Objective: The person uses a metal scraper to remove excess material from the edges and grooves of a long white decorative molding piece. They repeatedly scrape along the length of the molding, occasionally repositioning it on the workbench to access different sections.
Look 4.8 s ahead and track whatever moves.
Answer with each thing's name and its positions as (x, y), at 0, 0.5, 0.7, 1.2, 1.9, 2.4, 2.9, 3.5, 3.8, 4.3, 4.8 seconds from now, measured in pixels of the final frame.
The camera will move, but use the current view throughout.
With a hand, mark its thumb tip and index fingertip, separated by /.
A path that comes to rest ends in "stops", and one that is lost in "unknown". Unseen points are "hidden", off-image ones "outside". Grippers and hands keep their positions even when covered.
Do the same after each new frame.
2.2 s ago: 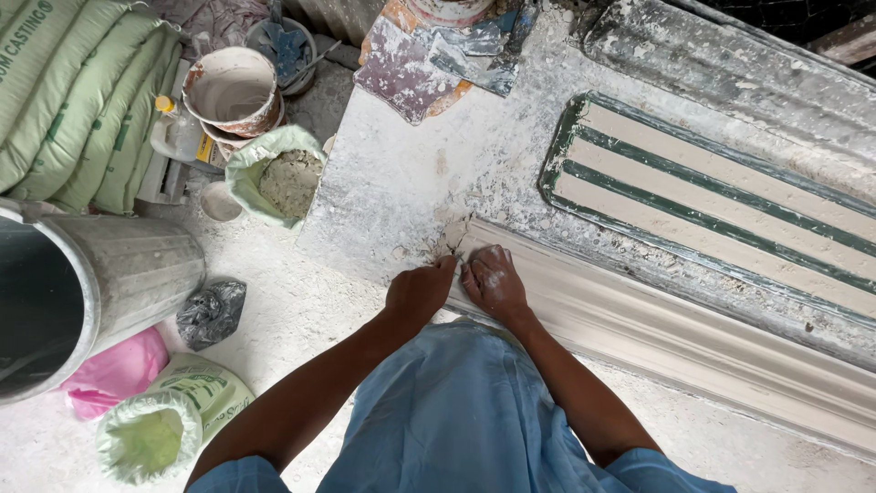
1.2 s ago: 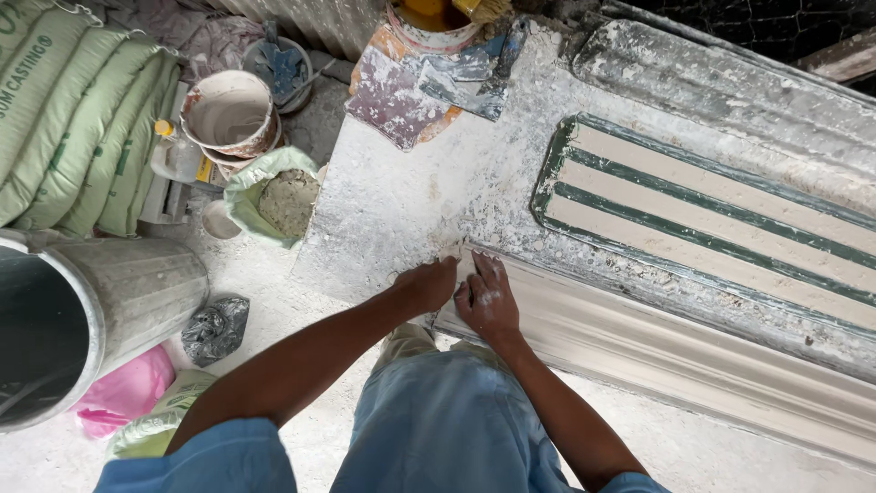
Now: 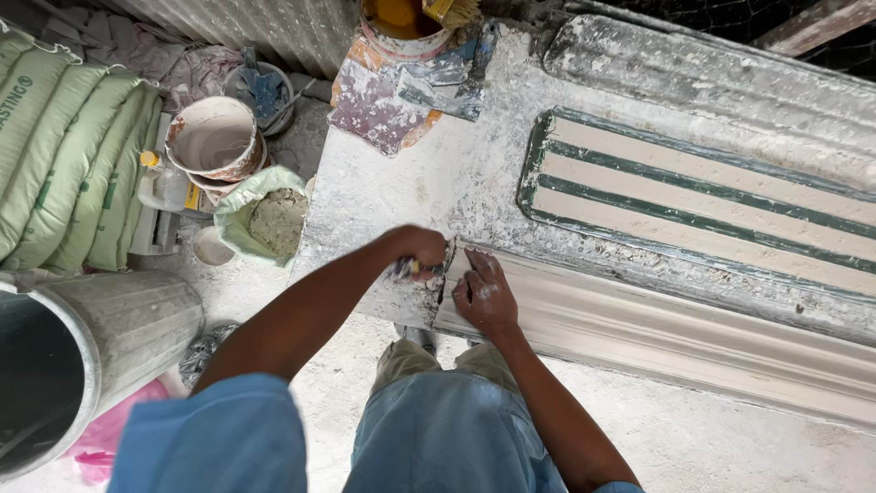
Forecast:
metal scraper with dark handle: (422, 268) (442, 285) (445, 287) (445, 288) (456, 262) (457, 255) (497, 281) (498, 267) (526, 277) (489, 261) (482, 270)
left hand: (446, 247)/(438, 247) (431, 310)/(427, 284) (429, 304)/(429, 289) (428, 289)/(426, 281) (450, 287)/(449, 283) (445, 278)/(442, 268) (490, 288)/(487, 283) (489, 274)/(484, 260) (496, 272)/(494, 256) (507, 292)/(503, 275) (439, 268)/(472, 262)
right hand: (462, 281)/(467, 279) (465, 281)/(470, 276) (467, 280)/(473, 276) (465, 283)/(471, 279) (466, 282)/(471, 277) (466, 280)/(471, 277) (512, 322)/(507, 279) (517, 286)/(513, 267) (533, 292)/(520, 265) (519, 347)/(510, 304) (659, 353)/(715, 349)

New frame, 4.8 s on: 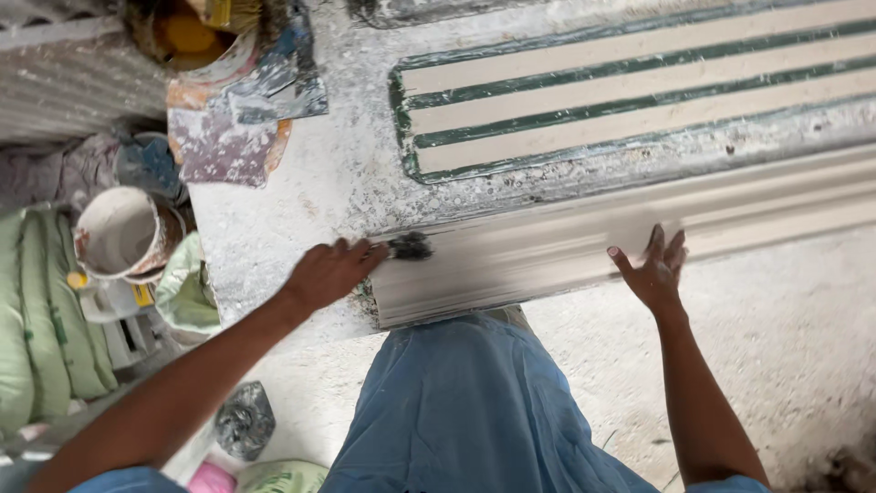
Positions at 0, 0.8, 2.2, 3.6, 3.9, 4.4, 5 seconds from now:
metal scraper with dark handle: (397, 248) (449, 237) (844, 167) outside outside outside outside
left hand: (354, 265)/(383, 245) (411, 243)/(437, 226) (820, 169)/(831, 155) outside outside outside outside
right hand: (604, 249)/(658, 219) (604, 258)/(656, 227) outside outside outside outside outside

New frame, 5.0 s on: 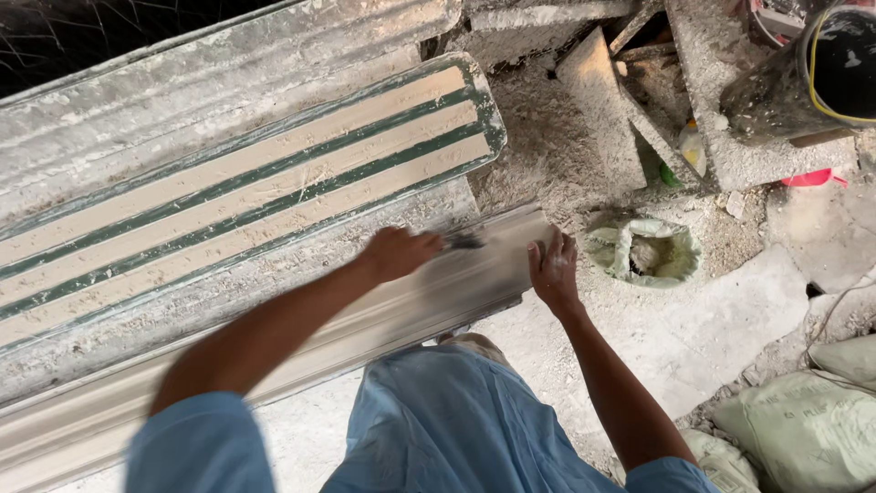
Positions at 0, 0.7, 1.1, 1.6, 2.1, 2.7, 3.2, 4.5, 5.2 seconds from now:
metal scraper with dark handle: (457, 242) (537, 210) (332, 320) outside outside outside outside outside outside
left hand: (427, 250)/(439, 239) (530, 226)/(531, 204) (342, 338)/(323, 325) outside outside outside outside outside outside
right hand: (528, 240)/(554, 218) (528, 245)/(553, 218) (405, 287)/(395, 254) (217, 369)/(207, 327) (65, 462)/(82, 448) outside outside outside outside

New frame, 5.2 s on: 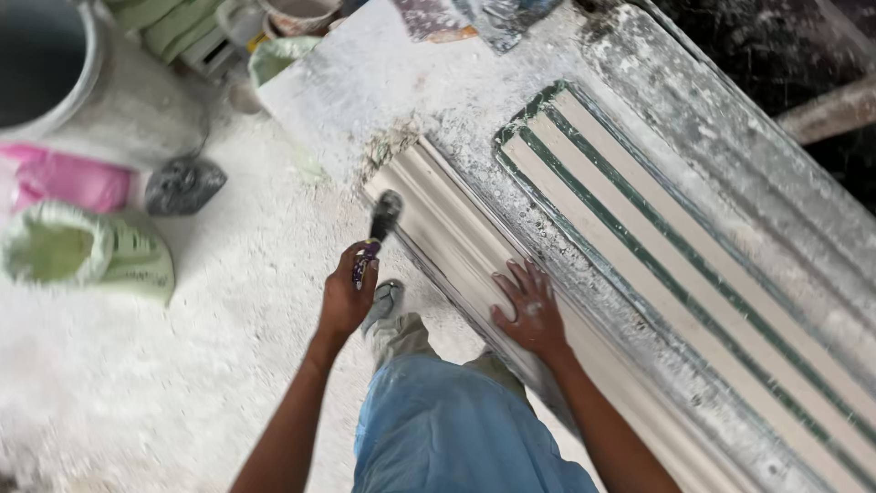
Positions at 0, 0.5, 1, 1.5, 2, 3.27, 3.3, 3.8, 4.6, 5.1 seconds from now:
metal scraper with dark handle: (378, 230) (411, 248) (429, 266) (550, 402) (525, 369) (494, 337) (475, 317) (562, 414) (601, 460) outside
left hand: (374, 265)/(367, 244) (373, 245)/(391, 250) (396, 257)/(420, 267) (525, 407)/(528, 400) (495, 364)/(509, 368) (458, 333)/(475, 338) (440, 315)/(457, 318) (520, 410)/(536, 412) (561, 457)/(575, 455) outside
right hand: (493, 307)/(497, 274) (546, 393)/(581, 389) (550, 424)/(594, 428) (552, 431)/(596, 430) (567, 450)/(606, 448) outside outside outside outside outside

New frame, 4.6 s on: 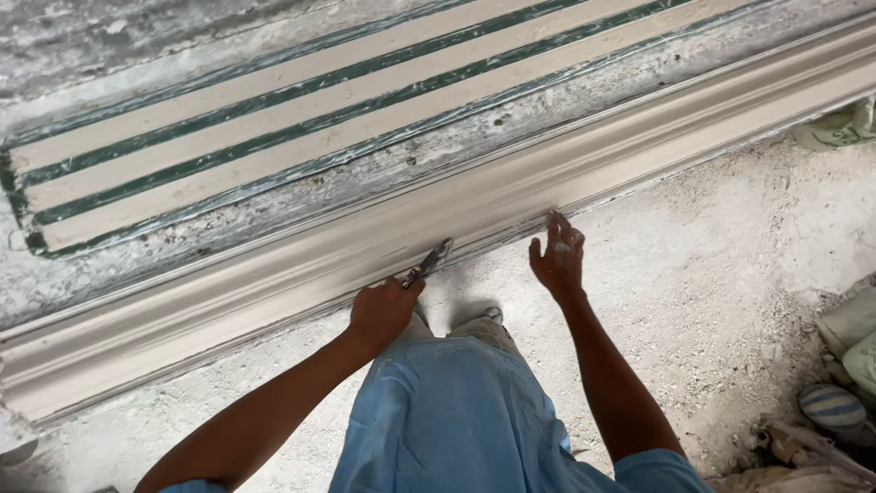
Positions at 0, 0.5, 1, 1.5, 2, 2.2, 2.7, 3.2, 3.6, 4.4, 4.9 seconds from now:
metal scraper with dark handle: (430, 262) (521, 220) (582, 190) (613, 182) (612, 185) (632, 178) (690, 157) (626, 172) (642, 169) (698, 153) (726, 139)
left hand: (411, 298)/(418, 282) (504, 253)/(508, 245) (562, 222)/(563, 215) (601, 214)/(606, 202) (594, 216)/(600, 204) (614, 209)/(619, 198) (678, 182)/(674, 175) (636, 191)/(617, 197) (641, 191)/(634, 184) (688, 181)/(689, 171) (716, 162)/(714, 160)
right hand: (533, 231)/(552, 199) (594, 219)/(619, 191) (666, 172)/(685, 142) (675, 166)/(695, 135) (705, 172)/(710, 170) (715, 185)/(716, 191) (738, 168)/(744, 165) (795, 111)/(813, 89) (787, 114)/(805, 90) (789, 119)/(815, 88) (805, 127)/(813, 100)

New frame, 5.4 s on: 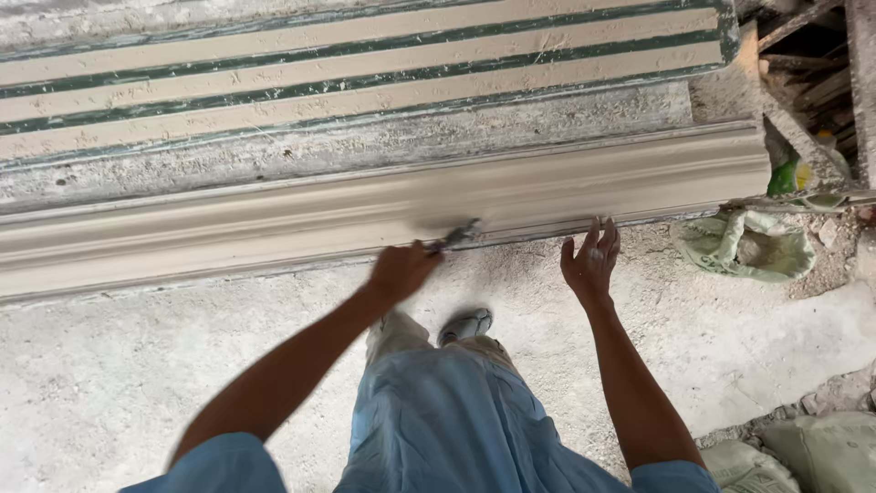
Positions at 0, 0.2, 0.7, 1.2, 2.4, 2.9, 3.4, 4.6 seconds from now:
metal scraper with dark handle: (453, 237) (388, 249) (459, 245) (496, 241) (665, 214) (697, 211) (722, 204) (666, 114)
left hand: (439, 261)/(437, 256) (378, 268)/(384, 261) (441, 272)/(444, 262) (476, 265)/(484, 256) (650, 233)/(625, 243) (687, 236)/(683, 229) (692, 233)/(688, 227) (640, 124)/(665, 108)
right hand: (565, 232)/(598, 205) (562, 232)/(597, 204) (578, 234)/(595, 210) (613, 236)/(635, 211) (725, 204)/(759, 180) (739, 208)/(757, 182) (747, 206)/(755, 181) (770, 247)/(761, 243)

